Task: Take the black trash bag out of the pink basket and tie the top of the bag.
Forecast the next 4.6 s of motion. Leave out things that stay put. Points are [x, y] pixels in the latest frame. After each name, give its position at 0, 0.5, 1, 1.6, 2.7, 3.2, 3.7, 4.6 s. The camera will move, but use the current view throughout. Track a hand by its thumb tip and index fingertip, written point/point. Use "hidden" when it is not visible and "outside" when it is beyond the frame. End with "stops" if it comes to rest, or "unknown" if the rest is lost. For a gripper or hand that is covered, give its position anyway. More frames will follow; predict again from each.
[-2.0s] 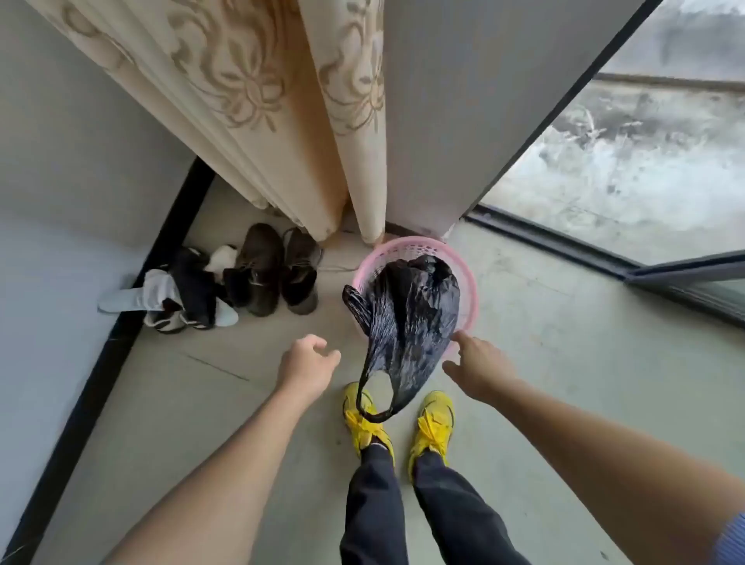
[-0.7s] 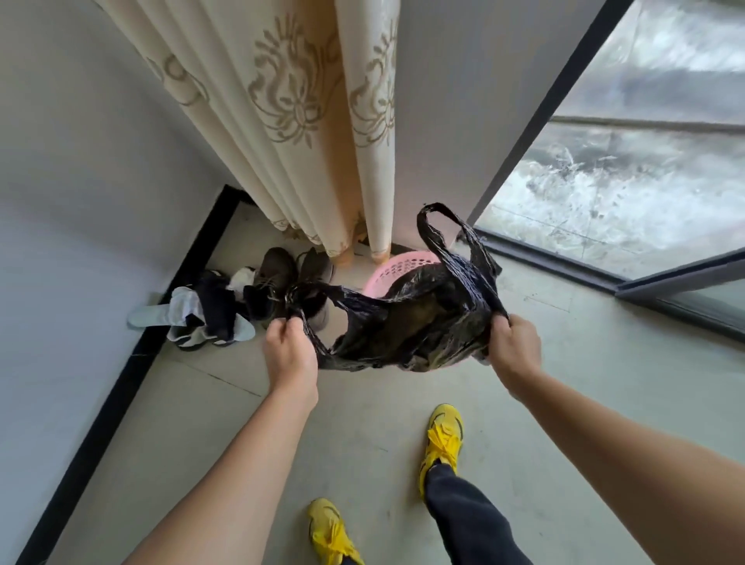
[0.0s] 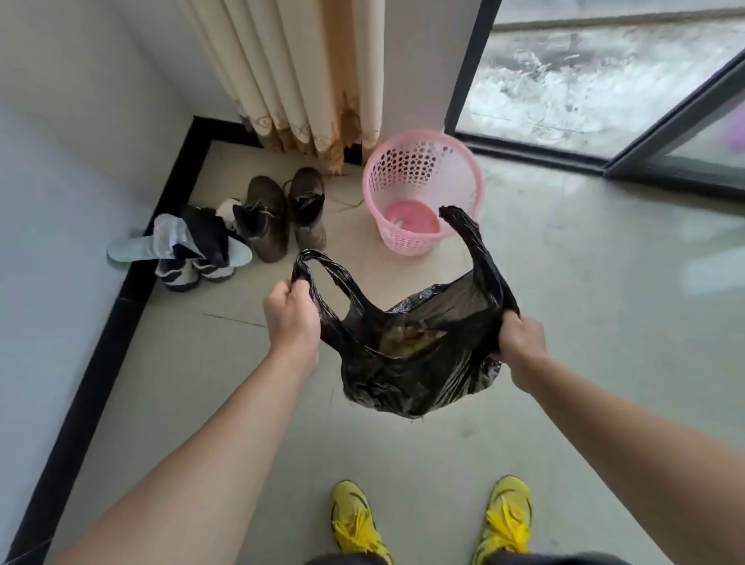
left hand: [303, 284]/[300, 300] [355, 287]/[351, 286] [427, 365]/[417, 343] [394, 326]/[400, 320] [394, 326]/[401, 328] [389, 322]/[395, 332] [402, 339]/[400, 332] [401, 338]/[414, 345]
right hand: [506, 315]/[490, 326] [473, 304]/[465, 307] [463, 305]/[459, 312] [442, 346]/[446, 329] [423, 334]/[417, 332] [440, 319]/[439, 325] [431, 339]/[433, 339] [418, 341]/[426, 330]

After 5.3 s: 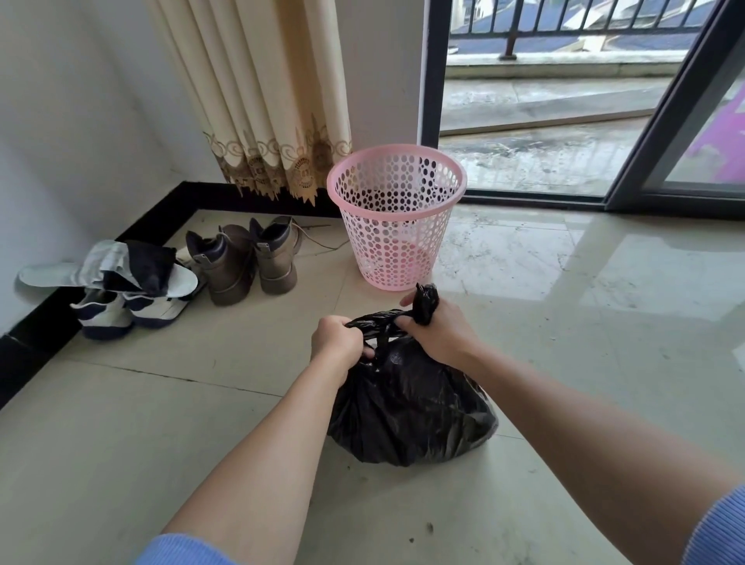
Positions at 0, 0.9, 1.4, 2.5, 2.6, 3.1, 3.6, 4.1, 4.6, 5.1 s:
black plastic trash bag: [410, 402] [401, 393] [402, 399] [417, 412] [412, 415] [409, 409] [399, 413] [376, 410] [370, 407] [405, 417]
left hand: [349, 343]/[369, 338] [294, 353]/[290, 350] [350, 328]/[362, 336] [368, 282]/[367, 277] [375, 267]/[375, 265] [333, 288]/[325, 283] [406, 359]/[401, 351] [374, 353]/[373, 353] [377, 348]/[374, 346] [383, 354]/[381, 350]
right hand: [399, 315]/[403, 306] [526, 328]/[506, 339] [427, 311]/[416, 322] [385, 359]/[413, 350] [380, 337]/[413, 345] [393, 314]/[410, 338] [412, 301]/[407, 322] [396, 316]/[399, 339] [409, 340]/[415, 329] [413, 332]/[415, 332]

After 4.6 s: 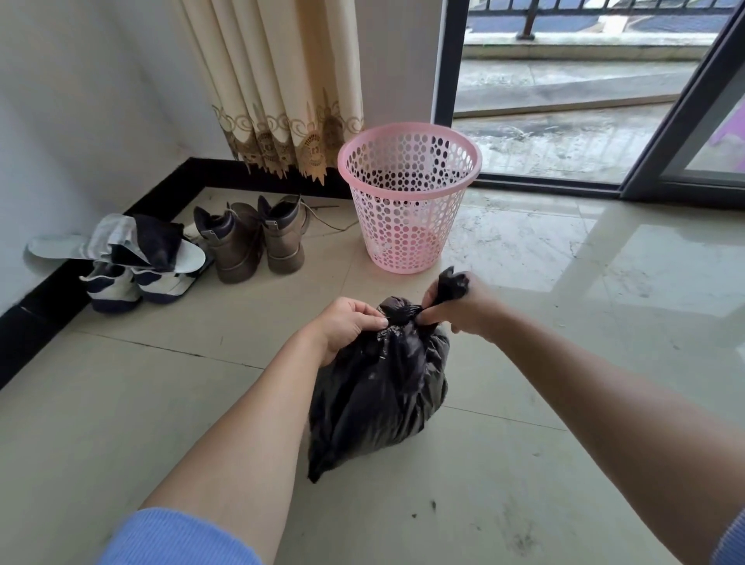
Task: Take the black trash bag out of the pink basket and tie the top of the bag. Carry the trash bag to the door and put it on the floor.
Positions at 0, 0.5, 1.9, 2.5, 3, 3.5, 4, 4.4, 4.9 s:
black plastic trash bag: [378, 384] [412, 396] [419, 399] [413, 369] [403, 355] [502, 323] hidden hidden hidden
left hand: [387, 327]/[384, 325] [392, 334]/[391, 329] [413, 328]/[398, 325] [380, 328]/[375, 329] [341, 381]/[344, 379] [309, 400]/[315, 400] unknown
right hand: [419, 320]/[426, 309] [423, 312]/[425, 313] [462, 282]/[455, 292] [492, 290]/[482, 292] [458, 307]/[451, 317] [540, 244]/[534, 263] unknown

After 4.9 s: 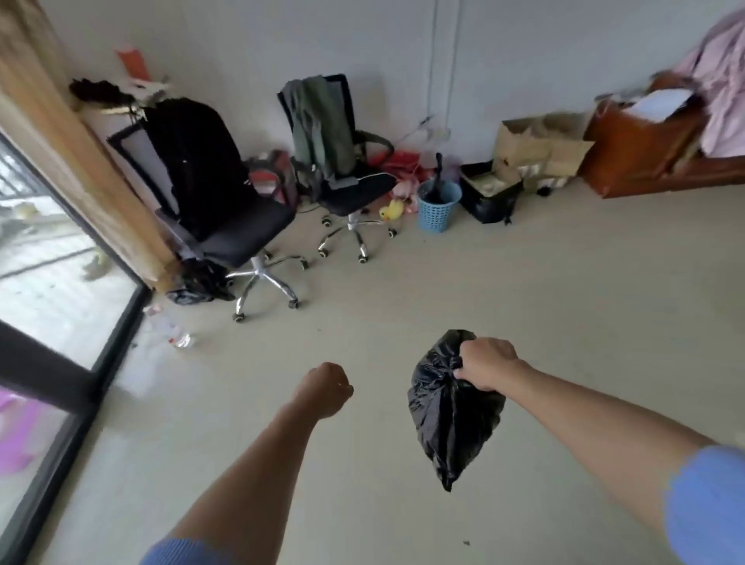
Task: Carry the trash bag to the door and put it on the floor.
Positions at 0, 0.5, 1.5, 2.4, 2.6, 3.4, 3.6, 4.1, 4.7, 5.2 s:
black plastic trash bag: [454, 405] [585, 300] outside outside outside outside outside outside outside outside
left hand: [347, 389]/[346, 391] [480, 235]/[476, 236] [714, 140]/[709, 145] outside outside outside outside outside outside outside
right hand: [453, 370]/[470, 364] [607, 247]/[627, 254] outside outside outside outside outside outside outside outside

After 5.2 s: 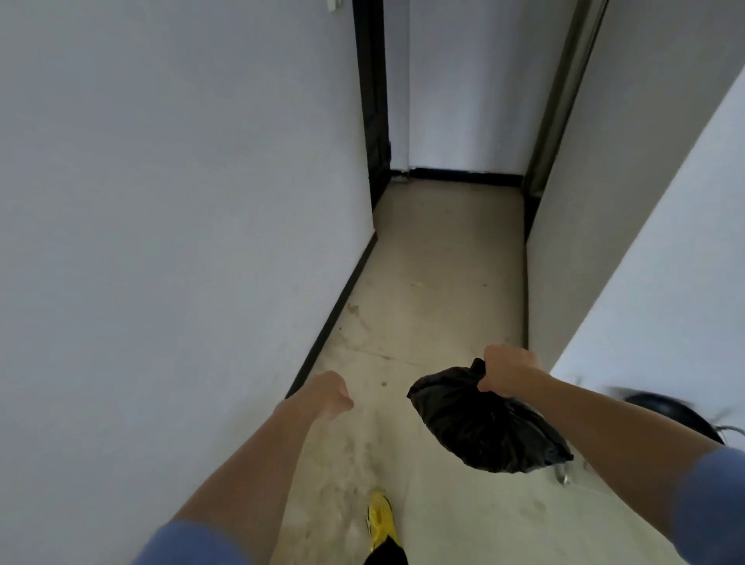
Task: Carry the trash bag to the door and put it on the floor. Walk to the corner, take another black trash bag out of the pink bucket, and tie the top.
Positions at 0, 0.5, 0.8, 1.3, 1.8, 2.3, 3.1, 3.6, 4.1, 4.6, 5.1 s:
black plastic trash bag: [487, 422] [446, 265] [447, 234] [424, 192] [403, 185] [388, 227] [388, 239] [388, 239] [388, 239] hidden hidden
left hand: [352, 401]/[346, 400] [368, 236]/[365, 241] [381, 202]/[378, 205] [376, 181]/[375, 185] [378, 175]/[377, 179] [375, 223]/[376, 226] [373, 200]/[373, 203] [366, 149]/[367, 153] [353, 152]/[351, 158] [354, 208]/[351, 218] [392, 344]/[392, 361]
right hand: [484, 383]/[491, 373] [445, 231]/[460, 226] [444, 203]/[453, 203] [424, 171]/[432, 171] [401, 167]/[408, 171] [388, 215]/[392, 217] [392, 201]/[394, 204] [385, 147]/[387, 151] [355, 134]/[353, 139] [309, 182]/[301, 190] [277, 328]/[271, 341]

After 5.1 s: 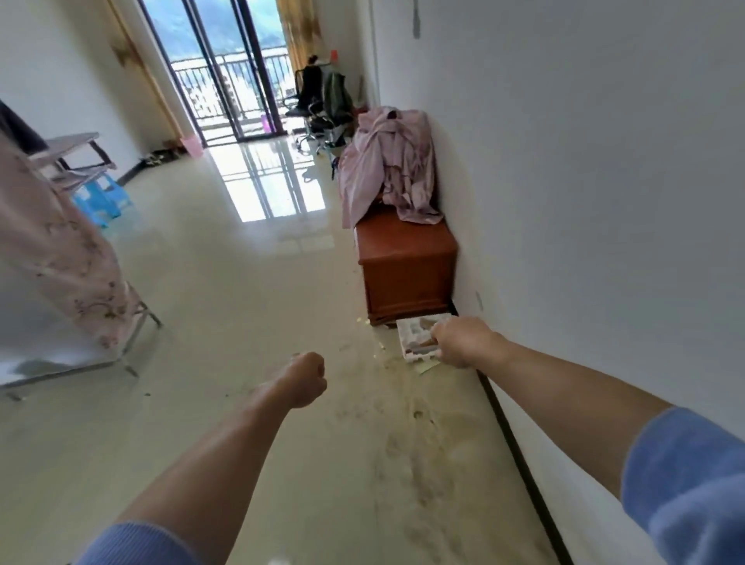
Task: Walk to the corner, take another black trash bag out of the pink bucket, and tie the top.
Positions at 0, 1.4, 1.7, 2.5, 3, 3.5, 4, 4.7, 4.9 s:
left hand: [323, 378]/[322, 375] outside outside outside outside outside outside outside outside
right hand: [437, 349]/[439, 347] [35, 300]/[40, 300] outside outside outside outside outside outside outside

